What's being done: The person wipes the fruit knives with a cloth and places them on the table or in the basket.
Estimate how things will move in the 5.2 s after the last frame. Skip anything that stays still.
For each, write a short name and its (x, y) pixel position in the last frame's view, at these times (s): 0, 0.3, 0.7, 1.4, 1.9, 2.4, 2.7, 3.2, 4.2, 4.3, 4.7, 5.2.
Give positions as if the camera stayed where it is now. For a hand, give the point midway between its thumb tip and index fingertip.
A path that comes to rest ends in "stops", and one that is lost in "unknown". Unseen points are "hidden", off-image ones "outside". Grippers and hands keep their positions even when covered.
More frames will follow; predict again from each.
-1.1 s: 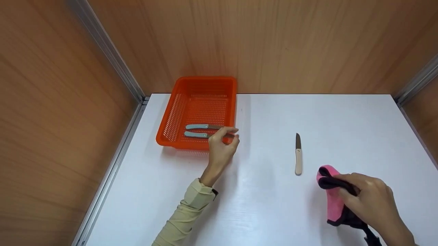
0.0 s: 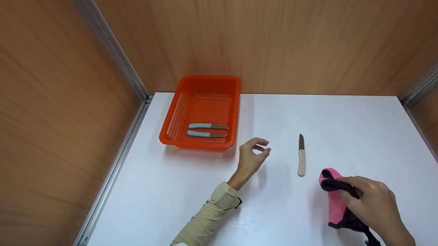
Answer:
cream-handled fruit knife: (301, 155) (301, 155) (301, 155) (302, 154) (302, 154) (303, 154) (301, 153) (296, 149) (291, 150) (291, 152) (292, 160) (297, 170)
pink cloth with black trim: (336, 197) (337, 197) (336, 197) (338, 197) (339, 197) (340, 198) (339, 198) (339, 199) (339, 196) (340, 195) (341, 184) (328, 180)
left hand: (266, 146) (274, 151) (283, 159) (303, 169) (301, 170) (294, 165) (291, 162) (287, 152) (279, 152) (278, 154) (277, 161) (280, 171)
right hand: (339, 187) (339, 188) (338, 187) (341, 187) (340, 187) (342, 188) (342, 188) (341, 189) (344, 184) (346, 183) (350, 172) (332, 167)

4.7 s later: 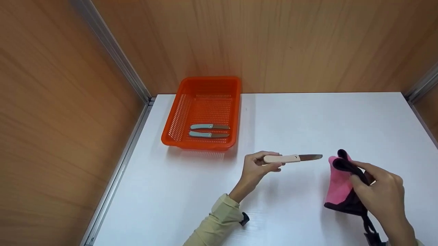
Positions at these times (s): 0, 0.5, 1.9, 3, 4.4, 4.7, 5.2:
cream-handled fruit knife: (292, 159) (297, 168) (295, 169) (293, 173) (288, 174) (285, 173) (281, 171)
pink cloth with black trim: (342, 182) (328, 178) (327, 182) (326, 181) (317, 184) (316, 183) (322, 186)
left hand: (278, 160) (281, 170) (276, 168) (274, 174) (270, 172) (266, 171) (261, 170)
right hand: (351, 170) (332, 165) (327, 174) (331, 170) (314, 179) (314, 177) (324, 176)

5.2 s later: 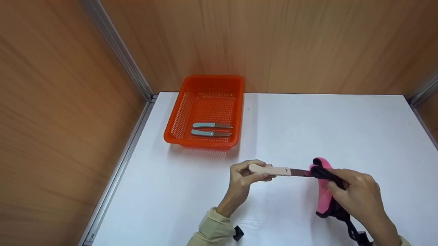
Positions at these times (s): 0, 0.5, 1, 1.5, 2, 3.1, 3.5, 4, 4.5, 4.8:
cream-handled fruit knife: (284, 171) (281, 167) (283, 167) (285, 170) (283, 170) (274, 164) (274, 163) (281, 164) stops
pink cloth with black trim: (325, 187) (332, 182) (323, 178) (314, 174) (312, 172) (322, 181) (325, 176) (313, 173) (306, 164) (307, 164)
left hand: (264, 169) (260, 167) (263, 168) (268, 173) (266, 171) (253, 164) (253, 164) (261, 166) stops
right hand: (327, 177) (339, 170) (331, 165) (310, 172) (305, 175) (325, 169) (334, 164) (319, 162) (297, 172) (301, 172)

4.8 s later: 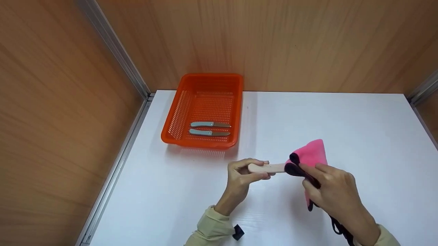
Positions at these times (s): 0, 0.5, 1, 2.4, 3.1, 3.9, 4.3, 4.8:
pink cloth with black trim: (308, 166) (312, 175) (320, 178) (323, 183) (329, 175) (306, 170) (307, 179) (313, 182)
left hand: (263, 168) (259, 168) (255, 165) (258, 167) (258, 168) (262, 172) (258, 172) (254, 170)
right hand: (302, 174) (312, 171) (322, 169) (326, 173) (337, 163) (297, 177) (303, 178) (311, 174)

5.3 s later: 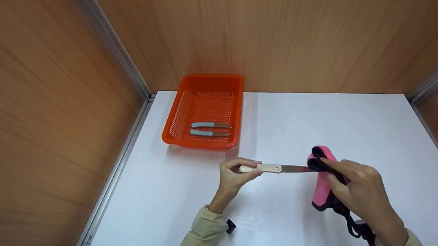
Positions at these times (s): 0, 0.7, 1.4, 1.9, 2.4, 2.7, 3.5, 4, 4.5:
pink cloth with black trim: (323, 178) (305, 172) (308, 186) (323, 182) (313, 178) (306, 167) (308, 176) (321, 173) (302, 166)
right hand: (323, 168) (294, 177) (305, 177) (327, 169) (316, 166) (295, 176) (305, 175) (325, 162) (298, 169)

